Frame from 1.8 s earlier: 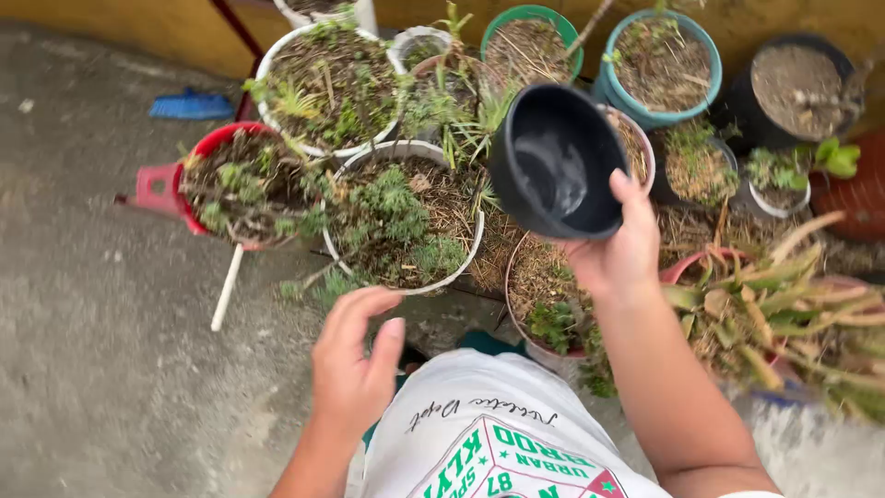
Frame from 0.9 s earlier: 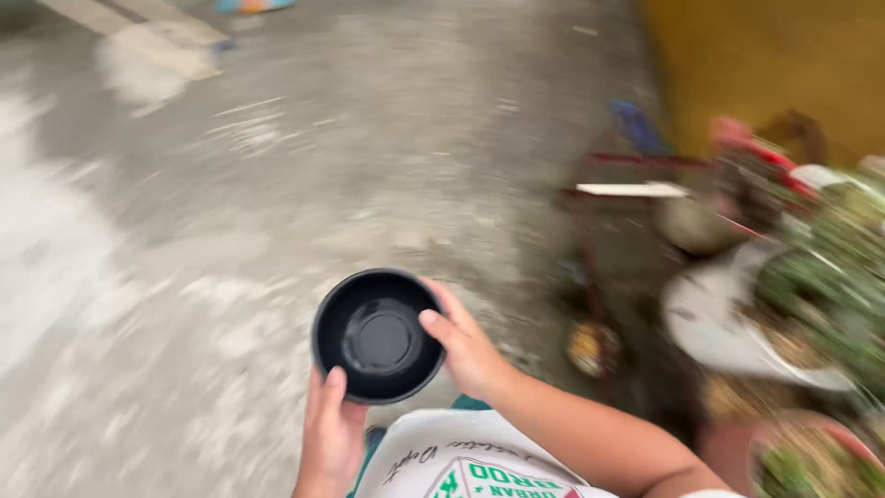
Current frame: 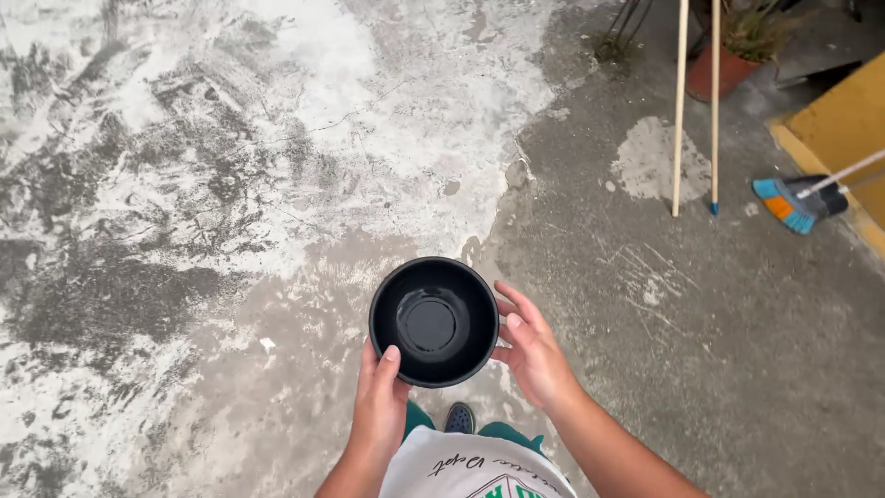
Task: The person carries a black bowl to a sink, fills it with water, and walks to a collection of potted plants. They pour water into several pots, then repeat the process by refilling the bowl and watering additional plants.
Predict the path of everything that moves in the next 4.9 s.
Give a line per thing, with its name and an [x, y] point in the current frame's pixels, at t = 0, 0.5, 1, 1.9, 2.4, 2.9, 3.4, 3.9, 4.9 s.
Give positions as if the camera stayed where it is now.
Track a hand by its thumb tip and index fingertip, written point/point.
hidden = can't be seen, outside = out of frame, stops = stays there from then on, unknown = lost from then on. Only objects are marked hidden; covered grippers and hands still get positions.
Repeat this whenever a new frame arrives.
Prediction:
black bowl: [433, 321] [450, 42] outside outside outside outside outside outside outside
left hand: [394, 352]/[400, 321] [416, 41]/[418, 42] outside outside outside outside outside outside outside
right hand: [512, 319]/[497, 286] [493, 44]/[489, 38] outside outside outside outside outside outside outside

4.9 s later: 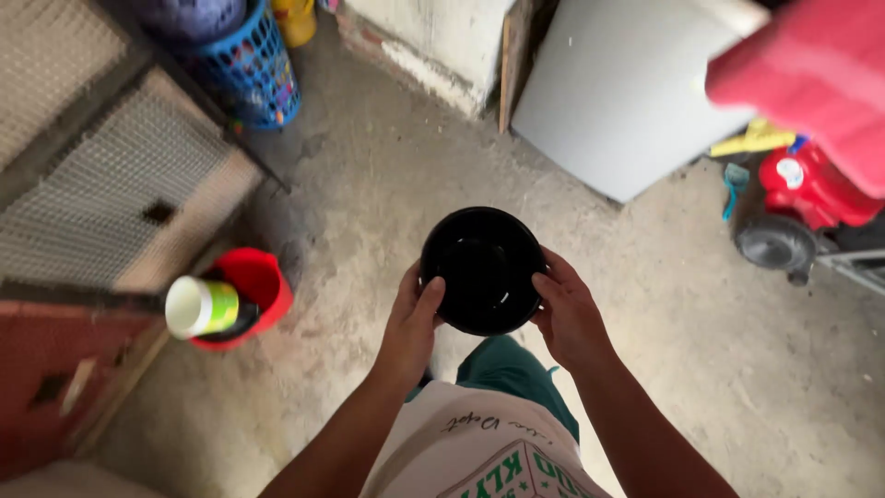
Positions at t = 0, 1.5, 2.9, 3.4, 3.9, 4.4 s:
black bowl: [483, 271] outside outside outside outside outside
left hand: [437, 278]/[425, 256] outside outside outside outside outside
right hand: [537, 277]/[533, 249] outside outside outside outside outside

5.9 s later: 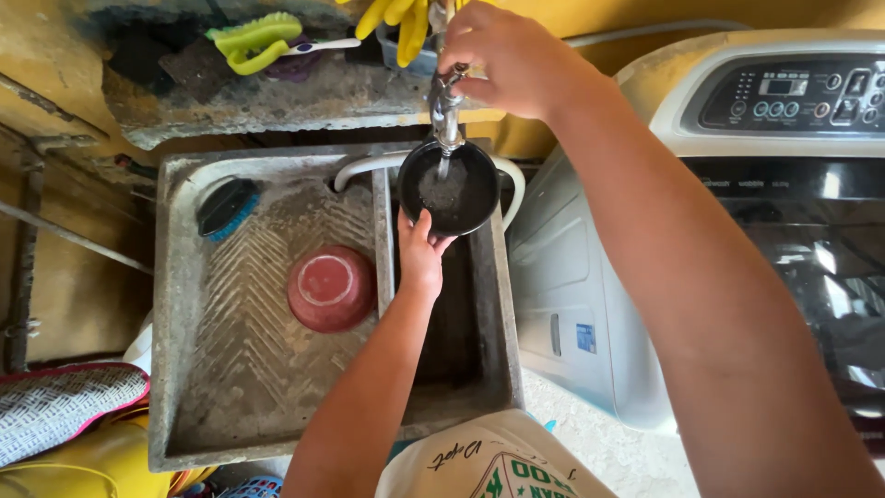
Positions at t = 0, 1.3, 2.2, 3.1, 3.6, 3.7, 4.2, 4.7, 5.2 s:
black bowl: [448, 188] [590, 376] outside outside outside outside outside outside outside
metal faucet handle: [448, 80] [524, 157] hidden hidden hidden hidden hidden hidden hidden
left hand: [425, 216]/[414, 195] [550, 374]/[564, 347] outside outside outside outside outside outside outside
right hand: [463, 86]/[450, 72] outside/[663, 463] outside outside outside outside outside outside outside

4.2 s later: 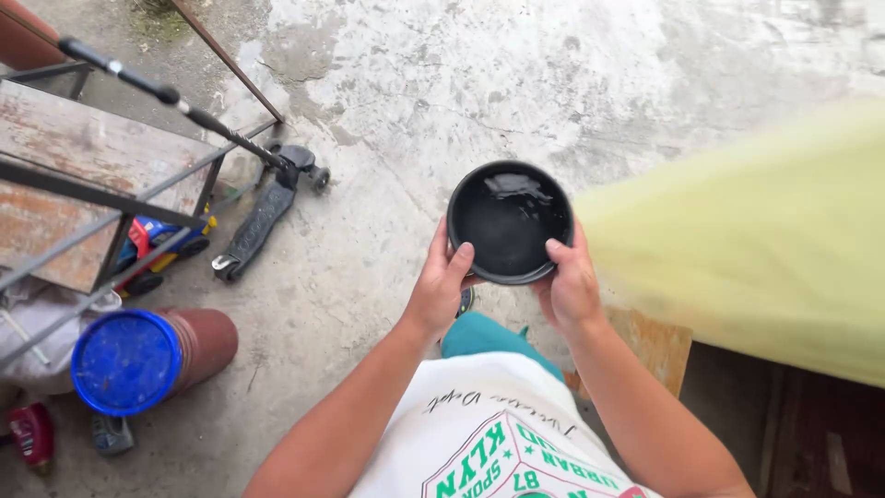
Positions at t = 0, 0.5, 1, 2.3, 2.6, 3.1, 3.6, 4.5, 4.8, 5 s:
black bowl: [510, 223] outside outside outside outside outside outside outside outside outside
left hand: [467, 245]/[447, 212] outside/[379, 8] outside outside outside outside outside outside outside outside
right hand: [553, 240]/[562, 203] outside outside outside outside outside outside outside outside outside

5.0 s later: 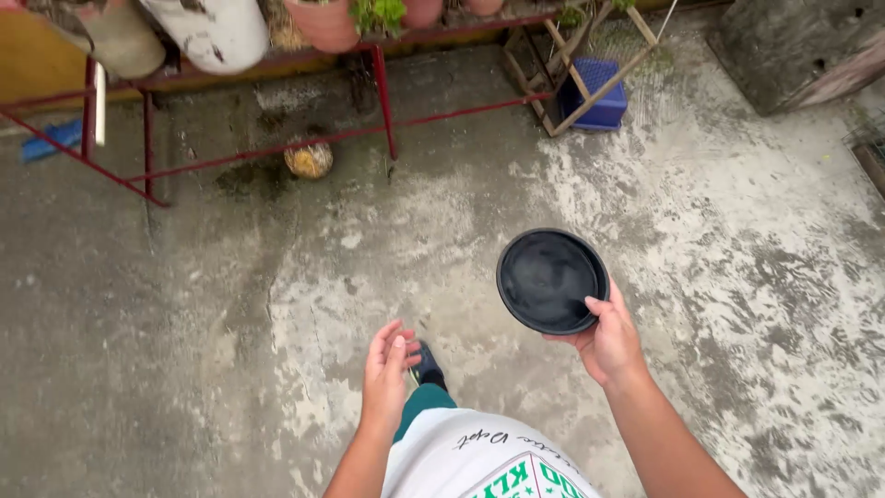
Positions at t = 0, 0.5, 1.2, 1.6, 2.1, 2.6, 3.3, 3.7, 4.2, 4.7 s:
black bowl: [552, 281] [487, 57] outside outside outside outside outside outside outside outside
left hand: [399, 342]/[400, 323] [389, 96]/[389, 89] outside outside outside outside outside outside outside outside
right hand: [589, 304]/[588, 266] [515, 56]/[517, 40] outside outside outside outside outside outside outside outside

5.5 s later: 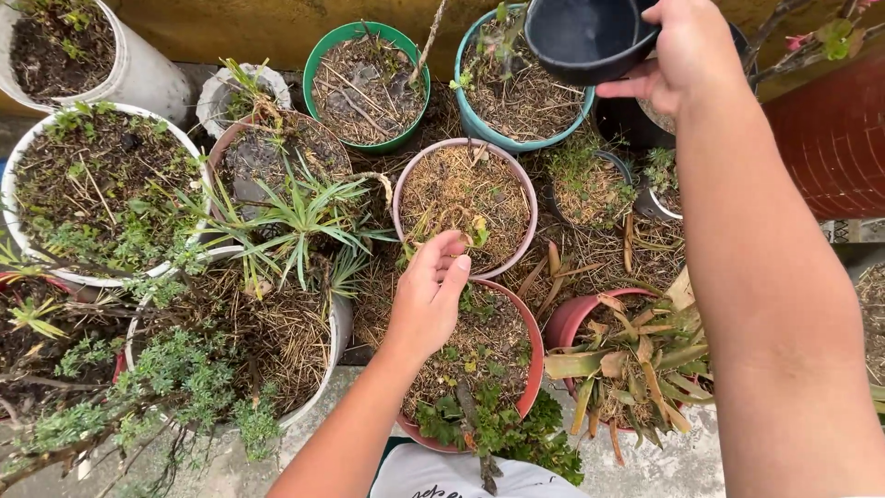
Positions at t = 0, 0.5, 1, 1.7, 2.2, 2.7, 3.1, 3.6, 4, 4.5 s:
black bowl: [590, 33] [566, 42] [549, 42] [589, 43] [670, 254] [587, 356] [585, 264] [549, 210] [540, 219] [521, 227]
left hand: [461, 263]/[458, 236] [459, 271]/[456, 241] [456, 276]/[451, 246] [448, 305]/[445, 269] [423, 388]/[428, 351] [425, 416]/[432, 387] [422, 380]/[426, 355] [421, 376]/[421, 349] stops
right hand: [652, 10]/[627, 18] [622, 27]/[607, 18] [605, 21]/[580, 27] [647, 47]/[641, 5] [731, 295]/[727, 230] [642, 394]/[644, 337] [637, 283]/[653, 228] [594, 225]/[592, 162] [585, 229]/[572, 166] [569, 239]/[554, 171]

